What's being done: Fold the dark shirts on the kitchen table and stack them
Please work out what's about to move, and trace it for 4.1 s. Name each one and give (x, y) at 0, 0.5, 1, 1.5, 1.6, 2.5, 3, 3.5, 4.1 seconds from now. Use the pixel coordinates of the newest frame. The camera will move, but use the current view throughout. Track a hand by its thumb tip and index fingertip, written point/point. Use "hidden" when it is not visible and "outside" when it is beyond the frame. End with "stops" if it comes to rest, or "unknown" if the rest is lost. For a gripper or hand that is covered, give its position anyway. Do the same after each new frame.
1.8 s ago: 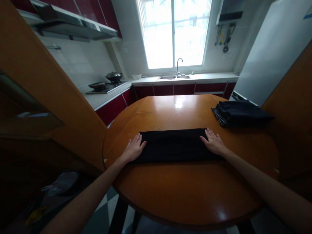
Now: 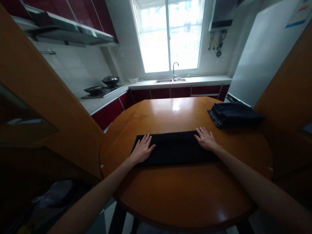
black trousers: (174, 148) (174, 148) (174, 148) (174, 148) (174, 148) (177, 147) (176, 148) (169, 148) (156, 152)
left hand: (156, 144)/(153, 137) (174, 139)/(172, 132) (179, 141)/(177, 133) (181, 147)/(180, 136) (181, 148)/(180, 137) (181, 145)/(179, 135) (178, 144)/(178, 135) (176, 142)/(175, 133) (153, 123)/(155, 122)
right hand: (195, 135)/(197, 129) (195, 135)/(198, 129) (200, 132)/(200, 128) (208, 127)/(205, 125) (207, 128)/(205, 126) (203, 137)/(208, 139) (204, 134)/(201, 131) (193, 124)/(193, 127) (150, 132)/(153, 126)

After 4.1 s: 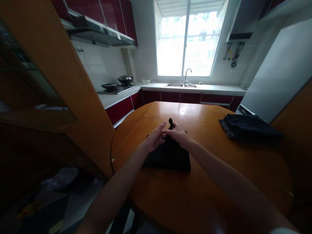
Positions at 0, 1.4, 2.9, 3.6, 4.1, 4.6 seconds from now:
black trousers: (169, 153) (162, 154) (160, 151) (162, 150) (163, 153) (163, 153)
left hand: (167, 124)/(168, 123) (155, 145)/(154, 136) (148, 151)/(147, 137) (149, 163)/(157, 161) (169, 147)/(172, 138) (170, 149)/(168, 137)
right hand: (164, 132)/(166, 127) (170, 135)/(172, 137) (178, 167)/(170, 162) (178, 167)/(169, 163) (177, 169)/(170, 165) (169, 141)/(169, 134)

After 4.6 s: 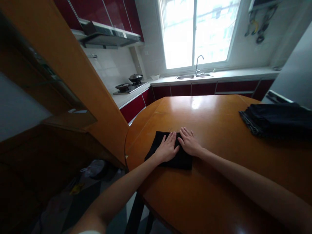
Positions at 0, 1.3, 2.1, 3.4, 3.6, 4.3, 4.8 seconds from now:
black trousers: (173, 152) (172, 152) (171, 149) (169, 150) (169, 150) (177, 152) (223, 139)
left hand: (180, 146)/(178, 134) (168, 142)/(169, 133) (168, 147)/(168, 136) (153, 138)/(152, 134) (157, 140)/(155, 136) (166, 147)/(164, 135) (211, 134)/(202, 119)
right hand: (179, 138)/(179, 131) (182, 133)/(181, 132) (181, 135)/(182, 130) (186, 139)/(189, 139) (185, 144)/(189, 145) (193, 149)/(194, 144) (249, 135)/(247, 131)

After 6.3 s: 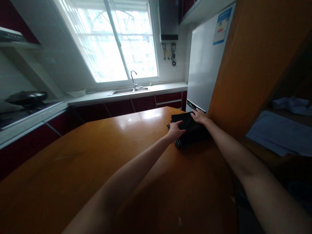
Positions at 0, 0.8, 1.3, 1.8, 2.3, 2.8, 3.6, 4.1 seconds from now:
right hand: (190, 114)/(192, 110) (192, 105)/(194, 102) (137, 150)/(138, 139) (126, 180)/(126, 166) (130, 177)/(131, 163) (131, 177)/(131, 164) (132, 171)/(133, 173) (170, 135)/(170, 128)

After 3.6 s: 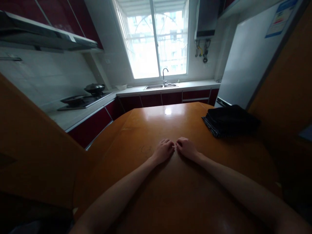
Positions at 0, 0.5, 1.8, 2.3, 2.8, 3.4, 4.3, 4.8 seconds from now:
black trousers: (231, 117) (231, 117) (180, 147) (181, 140) (164, 137) (168, 147) (117, 89) (122, 130)
left hand: (173, 147)/(174, 147) (173, 149)/(169, 154) (173, 143)/(176, 138) (170, 144)/(173, 139) (162, 135)/(161, 135) (153, 171)/(160, 160) (90, 54)/(102, 63) (98, 165)/(113, 156)
right hand: (177, 143)/(177, 146) (211, 121)/(211, 115) (185, 140)/(179, 139) (202, 129)/(198, 128) (192, 132)/(189, 131) (191, 133)/(191, 135) (191, 132)/(189, 132) (190, 135)/(187, 135)

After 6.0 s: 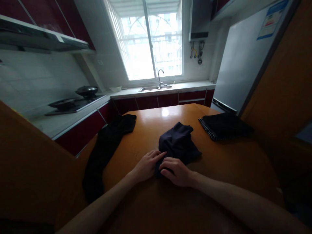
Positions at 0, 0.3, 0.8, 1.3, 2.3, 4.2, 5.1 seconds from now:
navy blue trousers: (177, 144) (174, 153) (174, 148) (162, 147) (156, 141) (103, 150) (103, 150)
left hand: (160, 167)/(168, 153) (157, 147)/(163, 149) (158, 134)/(160, 130) (155, 137)/(153, 138) (136, 133)/(133, 131) unknown
right hand: (161, 173)/(160, 174) (175, 155)/(169, 159) (199, 129)/(195, 131) (191, 135)/(189, 134) (190, 136)/(188, 136) (191, 134)/(189, 133) (218, 126)/(221, 126)

